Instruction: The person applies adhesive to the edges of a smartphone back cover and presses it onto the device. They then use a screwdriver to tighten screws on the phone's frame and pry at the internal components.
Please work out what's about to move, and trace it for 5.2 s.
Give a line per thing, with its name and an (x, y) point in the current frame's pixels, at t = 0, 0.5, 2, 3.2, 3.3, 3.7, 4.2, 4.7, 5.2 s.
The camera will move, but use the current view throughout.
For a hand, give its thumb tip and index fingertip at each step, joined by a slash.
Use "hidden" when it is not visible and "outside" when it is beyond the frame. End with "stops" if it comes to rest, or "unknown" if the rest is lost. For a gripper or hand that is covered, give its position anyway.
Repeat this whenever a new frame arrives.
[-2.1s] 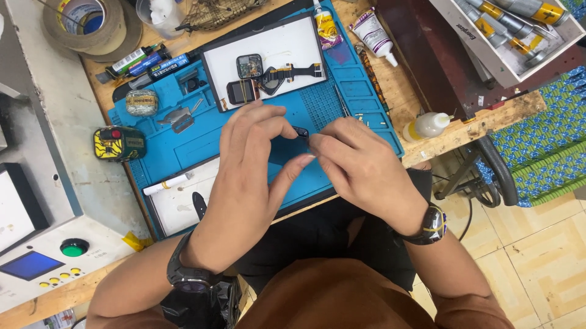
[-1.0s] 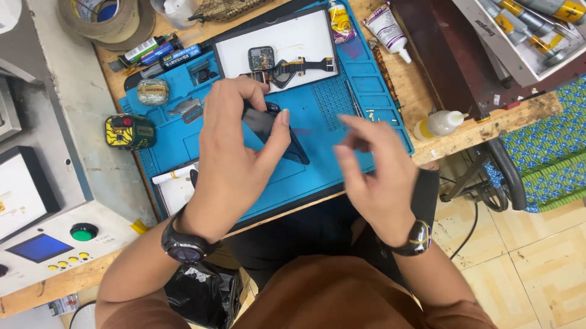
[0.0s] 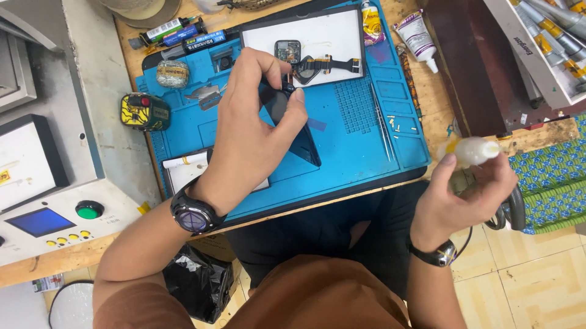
dark smartphone body: (298, 127) (299, 128) (300, 132) (309, 128) (309, 130) (305, 127) (303, 124) stops
dark phone back cover: (286, 119) (288, 120) (287, 125) (297, 122) (297, 124) (292, 122) (289, 118) stops
clear squeeze bottle with yellow band: (469, 152) (352, 183) (345, 182) (460, 145) stops
thin translucent purple pry strip: (317, 125) (319, 129) (320, 133) (329, 136) (329, 137) (331, 140) (325, 146) (320, 151) hidden
left hand: (297, 94)/(276, 92) (302, 98)/(280, 96) (304, 100)/(287, 102) (312, 105)/(292, 104) (313, 106)/(292, 105) (312, 106)/(289, 108) (307, 100)/(283, 102) stops
right hand: (455, 156)/(484, 154) (339, 190)/(349, 154) (332, 188)/(345, 142) (394, 175)/(409, 157) (341, 162)/(360, 131) (344, 142)/(346, 136) (334, 156)/(334, 153) (326, 154)/(324, 153) (328, 160)/(327, 160)

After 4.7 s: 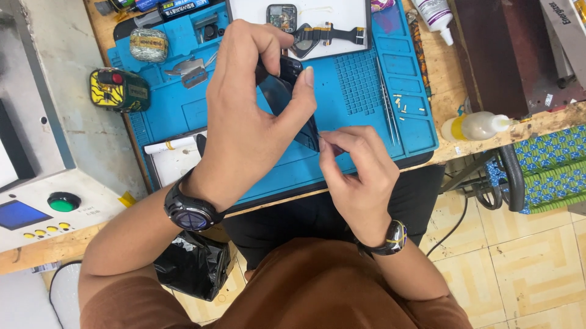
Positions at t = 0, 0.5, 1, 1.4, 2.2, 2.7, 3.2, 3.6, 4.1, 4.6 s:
dark smartphone body: (299, 103) (302, 103) (303, 105) (300, 102) (324, 121) (307, 128) (300, 123) (301, 119) (304, 117) (309, 112)
dark phone back cover: (282, 98) (284, 97) (286, 101) (283, 99) (316, 128) (304, 131) (297, 127) (301, 125) (303, 125) (307, 124)
left hand: (303, 71)/(273, 78) (306, 75)/(276, 78) (311, 77)/(282, 82) (308, 73)/(276, 79) (292, 74)/(266, 88) (269, 90)/(259, 98) (338, 157)/(294, 118) (346, 160)/(297, 113) (337, 162)/(298, 109) (330, 154)/(302, 101)
right hand: (326, 138)/(324, 137) (328, 144)/(327, 145) (327, 144)/(327, 144) (329, 145)/(328, 148) (352, 156)/(359, 147) (340, 155)/(345, 149) (351, 145)/(344, 137) (349, 141)/(351, 142) (354, 146)/(360, 146) (352, 142)/(358, 144)

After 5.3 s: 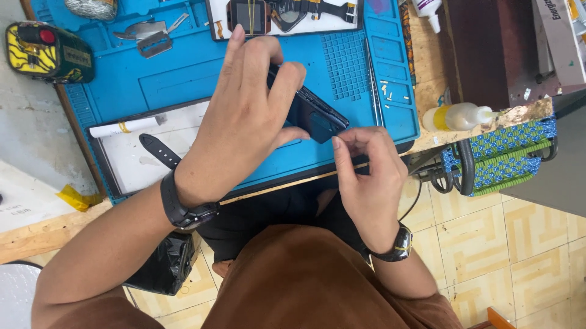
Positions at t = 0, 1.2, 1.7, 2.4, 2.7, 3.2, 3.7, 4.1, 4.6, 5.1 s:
dark phone back cover: (299, 110) (302, 109) (301, 109) (300, 109) (300, 109) (300, 109) (301, 103) (306, 104) (294, 107) (289, 114)
left hand: (313, 136)/(291, 82) (302, 134)/(297, 83) (302, 133)/(295, 83) (302, 132)/(295, 85) (301, 132)/(295, 87) (303, 130)/(292, 88) (299, 128)/(298, 82) (279, 88)/(322, 73) (324, 126)/(308, 62) (320, 137)/(281, 81)
right hand: (339, 139)/(344, 140) (333, 142)/(338, 143) (333, 143)/(337, 145) (330, 144)/(334, 146) (331, 144)/(335, 148) (331, 144)/(335, 149) (336, 141)/(339, 141) (332, 139)/(349, 123) (348, 130)/(350, 122) (353, 139)/(348, 140)

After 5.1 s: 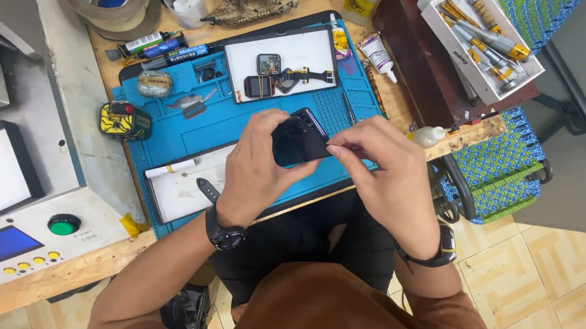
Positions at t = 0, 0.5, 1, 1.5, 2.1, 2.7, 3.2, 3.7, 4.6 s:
dark smartphone body: (299, 133) (299, 136) (304, 134) (310, 128) (308, 127) (309, 128) (310, 128) (309, 129) (304, 125)
dark phone back cover: (292, 142) (293, 143) (298, 140) (303, 135) (301, 134) (303, 135) (303, 135) (301, 137) (297, 134)
clear squeeze bottle with yellow band: (426, 137) (426, 137) (426, 137) (426, 137) (377, 201) (371, 190) (373, 189) (372, 188) (423, 132)
left hand: (317, 158)/(285, 118) (319, 157)/(283, 118) (319, 153)/(295, 96) (321, 152)/(300, 99) (322, 149)/(296, 101) (322, 151)/(298, 104) (324, 151)/(298, 106) (320, 148)/(294, 115) (321, 142)/(290, 109)
right hand: (333, 145)/(331, 147) (331, 145)/(332, 150) (360, 148)/(355, 130) (414, 136)/(445, 137) (351, 200)/(379, 176) (346, 185)/(369, 159) (349, 184)/(372, 158) (354, 186)/(377, 159) (435, 161)/(455, 159)

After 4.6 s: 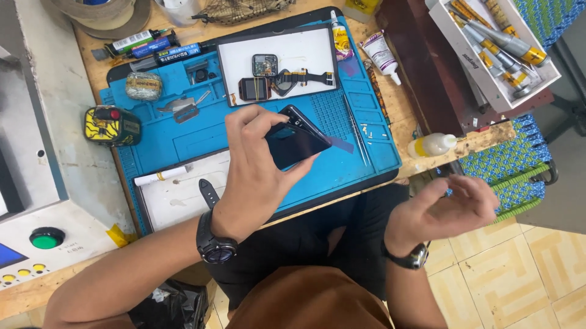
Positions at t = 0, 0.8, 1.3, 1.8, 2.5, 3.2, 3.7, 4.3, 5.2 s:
dark smartphone body: (299, 133) (295, 120) (300, 129) (300, 130) (299, 129) (299, 126) (296, 124) (295, 121) (295, 109)
dark phone back cover: (291, 143) (283, 133) (290, 143) (289, 144) (289, 144) (286, 142) (283, 141) (282, 141) (282, 135)
thin translucent purple pry strip: (342, 144) (358, 172) (359, 173) (342, 148) (328, 147) hidden hidden hidden hidden
left hand: (317, 150)/(283, 118) (314, 144)/(274, 108) (315, 156)/(282, 117) (315, 154)/(281, 118) (313, 155)/(282, 120) (311, 151)/(278, 119) (306, 149)/(274, 119) (299, 149)/(272, 121) (294, 142)/(267, 113)
right hand: (440, 172)/(463, 172) (366, 168)/(368, 161) (365, 181)/(359, 170) (350, 146)/(369, 150) (331, 147)/(334, 145) (325, 154)/(333, 155) (314, 155)/(321, 159) (306, 155)/(314, 160) (296, 169)/(299, 150)

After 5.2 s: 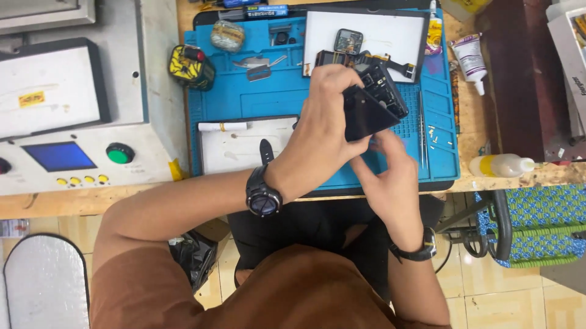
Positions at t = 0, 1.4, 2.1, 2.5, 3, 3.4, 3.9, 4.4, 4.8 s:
dark smartphone body: (380, 91) (403, 259) (357, 206) (351, 149) (354, 144) (348, 147) stops
dark phone back cover: (363, 113) (252, 301) (206, 276) (227, 249) (256, 222) (253, 201) (244, 156) (244, 146) (244, 146)
left hand: (368, 125)/(360, 86) (228, 292)/(268, 235) (197, 263)/(227, 232) (217, 229)/(241, 211) (251, 201)/(248, 166) (232, 197)/(217, 164) (215, 202)/(195, 188) (251, 179)/(247, 170) (309, 170)/(296, 161)
right hand: (356, 153)/(364, 135) (447, 288)/(383, 243) (356, 216)/(356, 182) (351, 152)/(354, 120) (357, 148)/(363, 111) (289, 205)/(276, 169) (263, 129)/(248, 122) (316, 120)/(311, 102) (308, 126)/(294, 112)

